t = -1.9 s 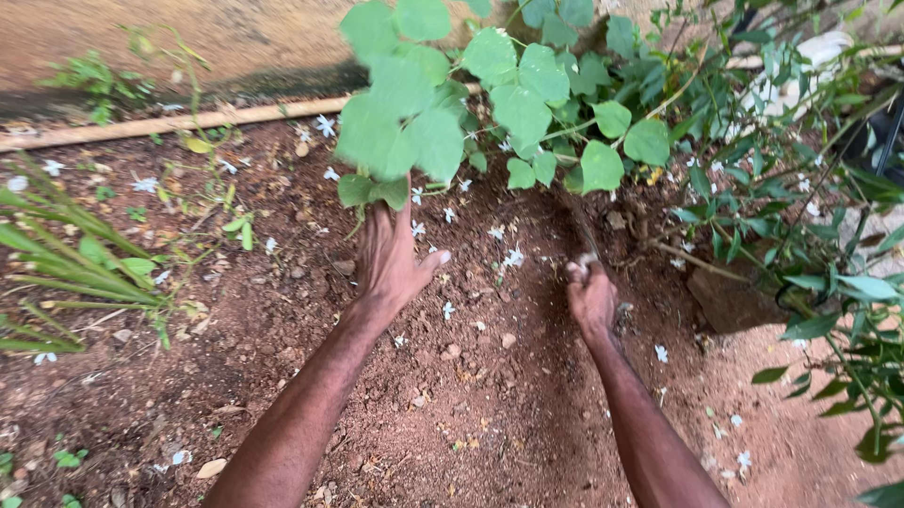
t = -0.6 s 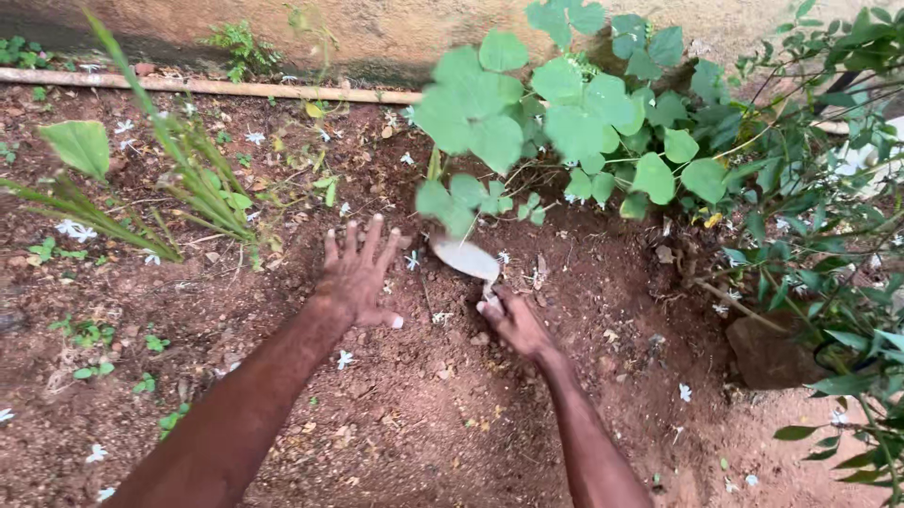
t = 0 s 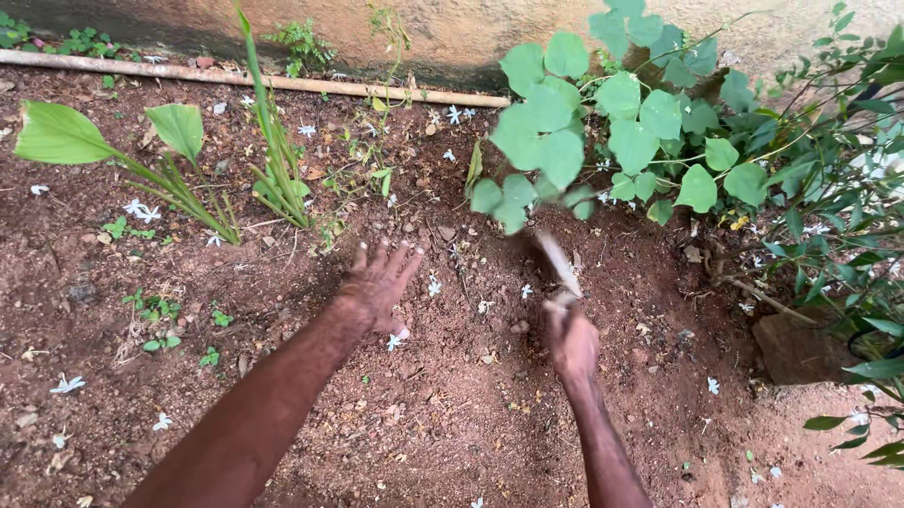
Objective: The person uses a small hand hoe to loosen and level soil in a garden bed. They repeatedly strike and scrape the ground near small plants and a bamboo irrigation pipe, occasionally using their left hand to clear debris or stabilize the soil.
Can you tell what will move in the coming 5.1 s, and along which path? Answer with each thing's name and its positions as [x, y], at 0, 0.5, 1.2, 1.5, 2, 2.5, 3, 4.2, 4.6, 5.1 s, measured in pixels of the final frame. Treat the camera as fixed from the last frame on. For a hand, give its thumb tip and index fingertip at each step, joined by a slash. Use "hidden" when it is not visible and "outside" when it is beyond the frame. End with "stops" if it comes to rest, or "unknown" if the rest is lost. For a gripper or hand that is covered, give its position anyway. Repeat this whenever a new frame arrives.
metal hand trowel: [561, 271] [548, 270] [542, 294] [564, 293] [533, 299] [534, 295] [481, 285] [506, 249] [478, 277] [438, 306]
handful of dry leaves and white petals: hidden hidden hidden hidden hidden hidden [447, 249] [441, 259] [446, 263] [426, 283]
left hand: [403, 336]/[416, 250] [420, 290]/[472, 265] [441, 253]/[442, 259] [453, 268]/[475, 259] [441, 272]/[443, 273] [444, 258]/[442, 255] [445, 270]/[439, 260] [439, 282]/[418, 236] [437, 297]/[440, 239] [425, 296]/[431, 262]
right hand: [555, 306]/[559, 312] [548, 299]/[549, 307] [543, 335]/[538, 336] [565, 326]/[552, 331] [538, 336]/[529, 342] [531, 325]/[510, 324] [502, 305]/[479, 311] [516, 269]/[490, 274] [506, 303]/[480, 312] [451, 333]/[423, 338]

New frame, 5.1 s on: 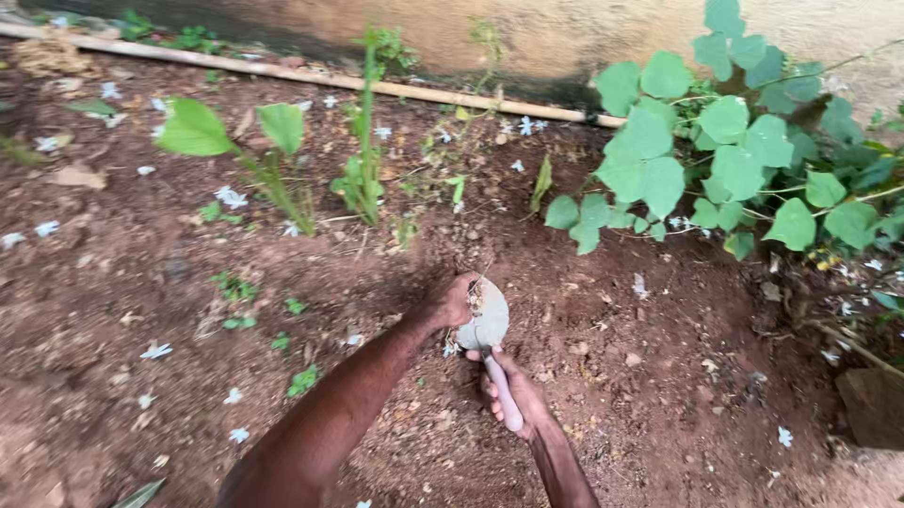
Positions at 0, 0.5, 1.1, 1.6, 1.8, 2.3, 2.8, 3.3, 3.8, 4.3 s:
metal hand trowel: [486, 323] [350, 335] outside [352, 292] [356, 322] [377, 318] [403, 323] [427, 344] [413, 350] [364, 317]
handful of dry leaves and white petals: [473, 299] [333, 311] outside outside stops
left hand: [471, 312]/[479, 278] [333, 330]/[331, 287] [6, 496]/[28, 469] [183, 421]/[171, 386] [280, 376]/[275, 324] [288, 353]/[305, 298] [294, 359]/[311, 297] [305, 334]/[325, 300] [300, 339]/[301, 297] [286, 331]/[270, 274]
right hand: [498, 351]/[469, 355] [373, 360]/[349, 374] outside [361, 338]/[374, 322] [389, 364]/[381, 348] [404, 354]/[408, 335] [438, 365]/[442, 357] [453, 398]/[453, 379] [443, 407]/[439, 383] [387, 368]/[389, 351]

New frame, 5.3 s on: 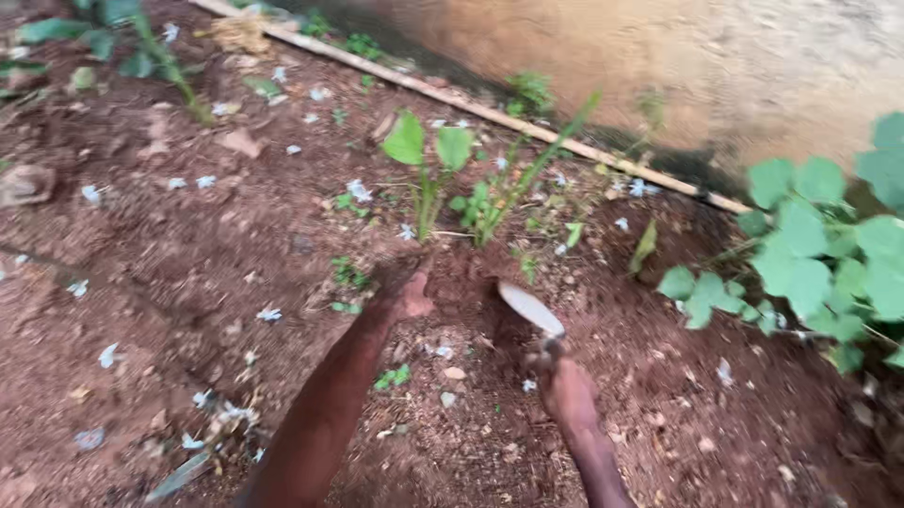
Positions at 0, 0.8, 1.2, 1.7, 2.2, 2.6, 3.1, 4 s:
metal hand trowel: [535, 313] [578, 335] [552, 382] [510, 367] [473, 360] [498, 369] [553, 330] [613, 355]
left hand: [427, 311]/[421, 255] [483, 331]/[499, 299] [467, 349]/[495, 315] [472, 298]/[467, 308] [459, 277]/[450, 295] [465, 275]/[452, 311] [458, 321]/[460, 292] [533, 381]/[503, 305]
right hand: [535, 364]/[540, 350] [597, 391]/[602, 372] [582, 423]/[576, 406] [538, 415]/[539, 404] [504, 409]/[497, 390] [519, 416]/[511, 409] [599, 369]/[602, 376] [633, 362]/[624, 377]

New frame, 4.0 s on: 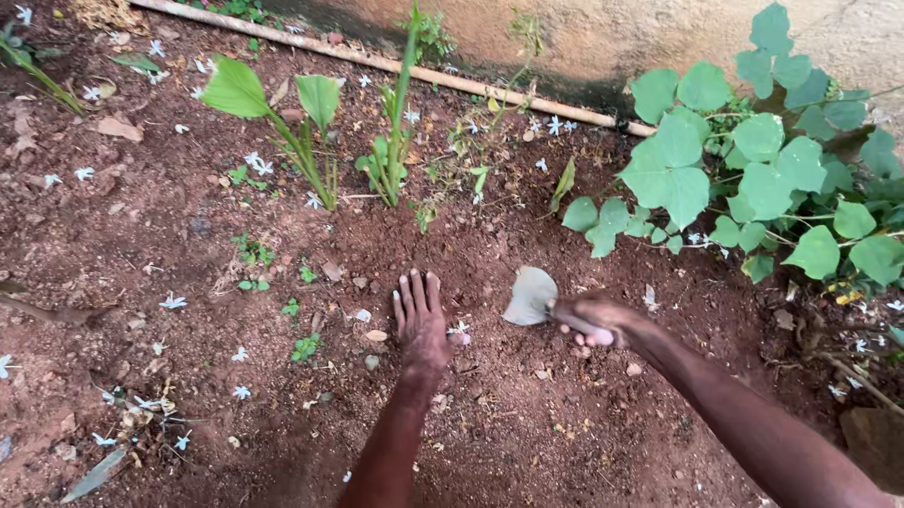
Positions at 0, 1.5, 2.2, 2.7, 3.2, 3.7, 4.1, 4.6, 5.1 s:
metal hand trowel: [537, 299] [569, 207] [561, 185] [609, 269] [569, 287] [620, 325] [648, 316] [614, 303] [545, 328]
left hand: [465, 337]/[425, 269] [502, 312]/[450, 265] [505, 310]/[453, 267] [511, 315]/[457, 263] [518, 330]/[470, 271] [524, 341]/[498, 280] [525, 335]/[491, 277] [518, 331]/[484, 278] [503, 312]/[479, 269]
right hand: [554, 303]/[551, 317] [598, 242]/[600, 254] [580, 203]/[600, 216] [647, 290]/[659, 296] [600, 315]/[596, 298] [655, 361]/[655, 337] [679, 355]/[686, 343] [650, 348]/[644, 335] [582, 358]/[574, 342]

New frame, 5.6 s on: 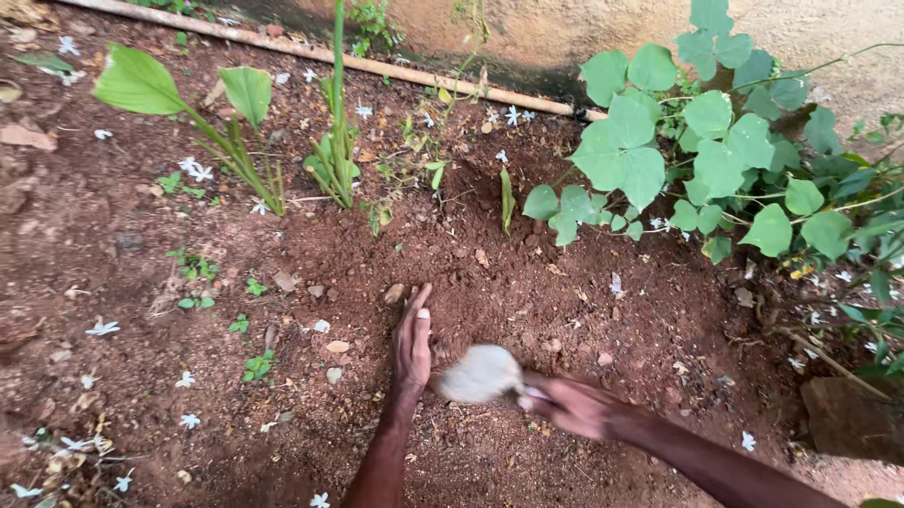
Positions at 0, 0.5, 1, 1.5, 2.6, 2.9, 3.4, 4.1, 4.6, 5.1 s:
metal hand trowel: [487, 377] [557, 363] [548, 347] [595, 347] [632, 380] [645, 359] [674, 317] [743, 342] [748, 366] [701, 396]
left hand: [418, 313]/[424, 288] [473, 345]/[443, 300] [513, 362]/[482, 315] [538, 387]/[519, 346] [585, 392]/[554, 333] [598, 402]/[561, 332] [594, 398]/[572, 332] [591, 398]/[586, 342] [593, 402]/[589, 345] [589, 398]/[574, 342]
right hand: [540, 405]/[520, 386] [623, 400]/[596, 373] [602, 381]/[581, 362] [633, 380]/[627, 362] [668, 424]/[662, 400] [676, 420]/[664, 395] [683, 363]/[692, 343] [752, 389]/[745, 376] [761, 428]/[746, 404] [723, 461]/[710, 436]

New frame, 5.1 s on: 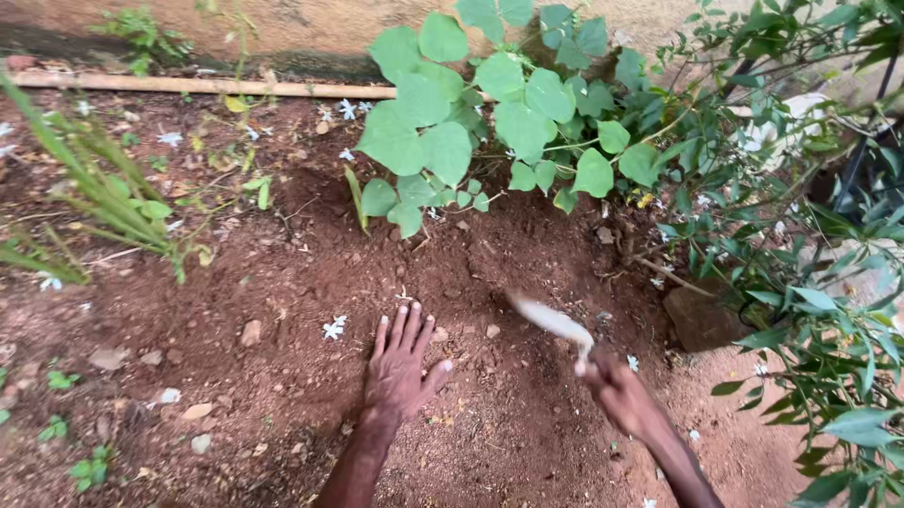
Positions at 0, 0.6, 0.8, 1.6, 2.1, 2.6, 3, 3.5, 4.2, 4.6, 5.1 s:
metal hand trowel: [558, 325] [444, 367] [415, 355] [303, 400] [96, 387] outside outside outside outside outside outside
left hand: [452, 364]/[428, 314] [358, 361]/[354, 332] [282, 364]/[310, 340] [120, 423]/[173, 379] outside outside outside outside outside outside outside
right hand: [585, 377]/[575, 358] [484, 405]/[481, 384] [450, 403]/[440, 390] [357, 430]/[345, 408] [164, 399]/[157, 372] outside/[5, 341] outside outside outside outside outside

